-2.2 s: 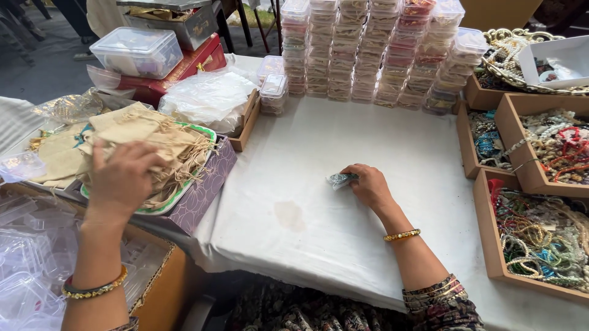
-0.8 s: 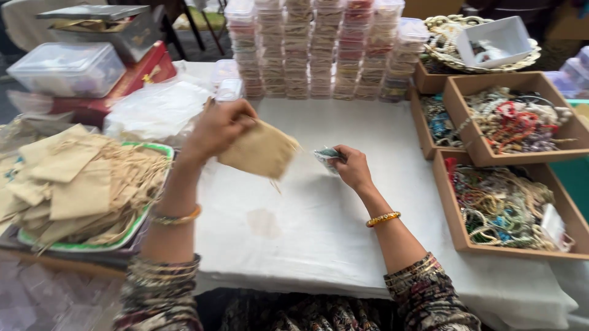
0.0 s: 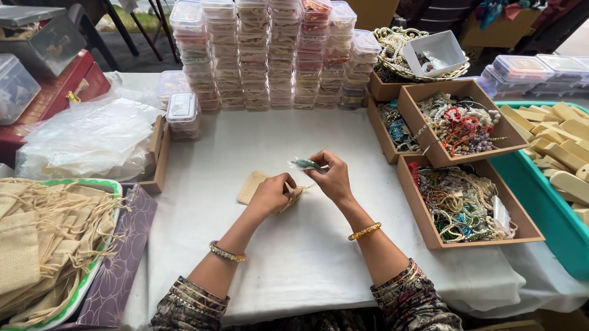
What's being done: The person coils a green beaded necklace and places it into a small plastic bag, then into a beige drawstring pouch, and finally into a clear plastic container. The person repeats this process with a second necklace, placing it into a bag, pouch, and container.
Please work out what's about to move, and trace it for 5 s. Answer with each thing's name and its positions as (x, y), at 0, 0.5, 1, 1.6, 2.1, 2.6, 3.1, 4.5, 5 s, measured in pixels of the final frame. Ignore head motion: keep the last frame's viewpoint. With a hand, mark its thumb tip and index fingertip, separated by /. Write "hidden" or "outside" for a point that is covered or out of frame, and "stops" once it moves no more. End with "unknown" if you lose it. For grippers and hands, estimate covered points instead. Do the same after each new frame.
small plastic bag with green beaded necklace: (306, 165) (302, 189) (302, 183) (300, 183) (307, 183) (311, 176) (315, 173) hidden hidden
beige drawstring pouch: (262, 189) (260, 189) (260, 190) (257, 184) (265, 173) (292, 156) (293, 168) (296, 173) (290, 185)
left hand: (293, 196)/(291, 187) (285, 184)/(286, 174) (286, 195)/(293, 172) (289, 185)/(296, 172) (296, 179)/(298, 158) (302, 182)/(291, 168) (305, 187)/(299, 164) (289, 173)/(275, 136) (293, 167)/(296, 167)
right hand: (304, 168)/(309, 163) (308, 194)/(303, 186) (303, 185)/(302, 178) (296, 184)/(299, 179) (296, 182)/(303, 176) (300, 173)/(310, 168) (306, 174)/(315, 161) (308, 167)/(308, 157) (292, 186)/(299, 175)

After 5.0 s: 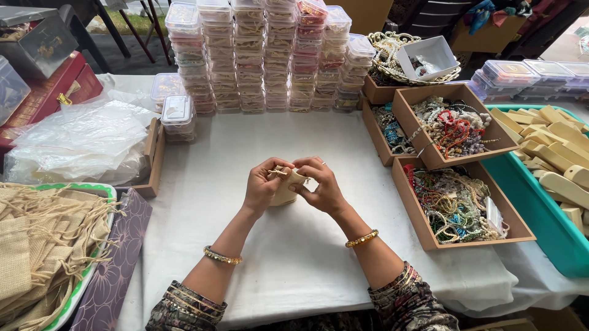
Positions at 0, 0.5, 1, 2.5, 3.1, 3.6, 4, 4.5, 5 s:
beige drawstring pouch: (286, 188) (292, 190) (293, 192) (292, 178) (294, 190) (295, 177) (293, 186) (292, 182) (295, 176)
left hand: (289, 170)/(292, 170) (294, 183)/(294, 175) (297, 201)/(295, 183) (281, 177)/(286, 167) (288, 186)/(281, 173) (283, 178)/(280, 174) (277, 186)/(285, 182) (288, 172)/(286, 173) (297, 180)/(298, 169)
right hand: (288, 188)/(295, 178) (300, 175)/(304, 174) (298, 177)/(301, 179) (300, 185)/(302, 179) (295, 185)/(302, 178) (304, 179)/(301, 165) (294, 197)/(290, 174) (291, 179)/(291, 173) (299, 170)/(296, 167)

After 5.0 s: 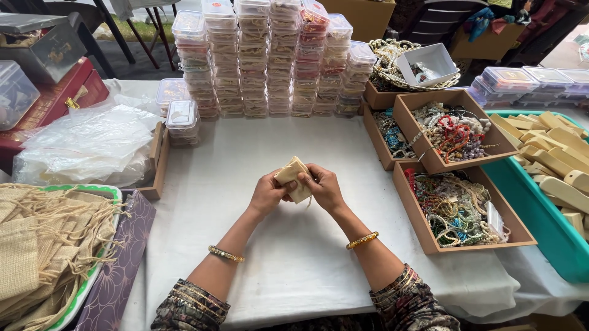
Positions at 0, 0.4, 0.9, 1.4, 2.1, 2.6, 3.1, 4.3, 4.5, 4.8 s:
left hand: (297, 183)/(298, 172) (289, 171)/(289, 176) (284, 170)/(291, 171) (286, 173)/(294, 179) (301, 193)/(299, 191) (287, 173)/(285, 173) (286, 172)/(284, 175) outside outside outside
right hand: (299, 174)/(296, 170) (296, 177)/(296, 172) (294, 178)/(295, 175) (296, 174)/(298, 174) (300, 171)/(301, 171) (287, 188)/(287, 171) (287, 189)/(289, 175) (297, 190)/(287, 177) stops

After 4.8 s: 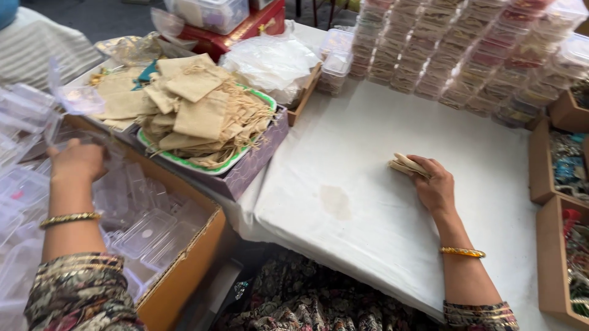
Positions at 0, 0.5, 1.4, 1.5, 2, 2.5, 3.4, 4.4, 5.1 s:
beige drawstring pouch: (408, 166) (410, 166) (466, 151) (456, 155) (389, 169) (382, 174) (385, 175) (392, 175) (393, 176)
clear plastic container with hinged lid: hidden hidden (395, 149) (391, 149) (389, 166) (387, 164) (389, 165) (393, 165) (394, 175)
right hand: (408, 172)/(408, 155) (410, 170)/(411, 155) (469, 159)/(480, 149) (460, 162)/(469, 153) (400, 173)/(400, 165) (387, 188)/(385, 184) (412, 198)/(401, 191) (422, 190)/(413, 185) (404, 194)/(405, 182)

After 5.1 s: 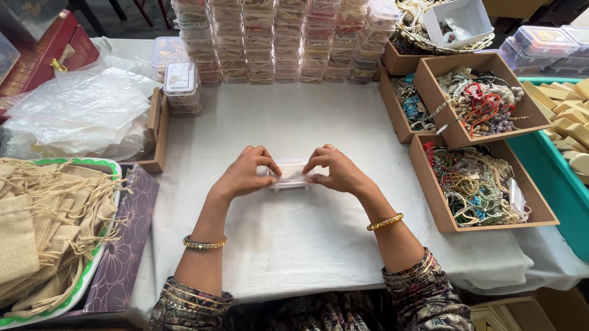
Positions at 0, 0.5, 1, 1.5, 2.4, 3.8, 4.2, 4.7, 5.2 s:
beige drawstring pouch: (291, 174) (291, 175) (290, 176) (290, 175) (224, 101) hidden hidden hidden hidden
clear plastic container with hinged lid: (291, 175) (291, 175) (290, 176) (290, 176) (226, 101) (169, 66) stops
left hand: (270, 179)/(277, 177) (276, 195)/(281, 166) (274, 192)/(283, 165) (273, 193)/(282, 166) (229, 121)/(218, 102) (256, 176)/(252, 142) (271, 210)/(265, 178) (274, 213)/(274, 179) (315, 188)/(316, 162)
right hand: (308, 186)/(304, 174) (307, 194)/(297, 162) (308, 191)/(296, 164) (309, 190)/(295, 165) (315, 166)/(315, 143) (312, 168)/(309, 156) (314, 166)/(312, 154) (324, 211)/(319, 185) (493, 188)/(492, 179)

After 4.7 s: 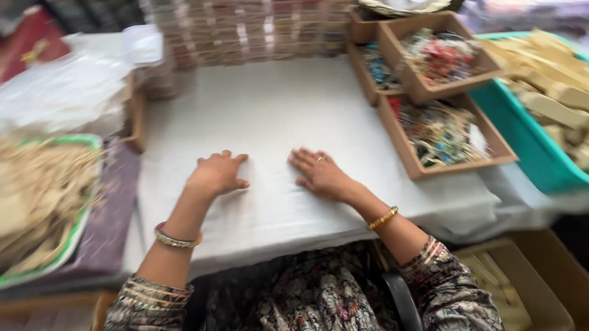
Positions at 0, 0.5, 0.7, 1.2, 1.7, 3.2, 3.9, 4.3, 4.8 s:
cream beaded necklace: hidden hidden hidden (435, 91) (328, 78) (307, 135) (313, 125) (304, 139) (272, 123)
grey-mauve beaded necklace with paper tag: hidden hidden hidden hidden (261, 129) (249, 139) (191, 130) stops
left hand: (249, 186)/(248, 156) (286, 159)/(286, 137) (285, 159)/(286, 137) (283, 158)/(284, 136) (276, 155)/(284, 131) (234, 135)/(242, 126) (256, 156)/(260, 131) (304, 166)/(302, 130) (243, 116)/(250, 123)
right hand: (297, 180)/(291, 158) (442, 138)/(440, 129) (445, 116)/(440, 113) (456, 63)/(452, 65) (360, 19)/(359, 21) (305, 123)/(306, 123) (310, 108)/(310, 99) (301, 126)/(302, 119) (303, 123)/(300, 118)

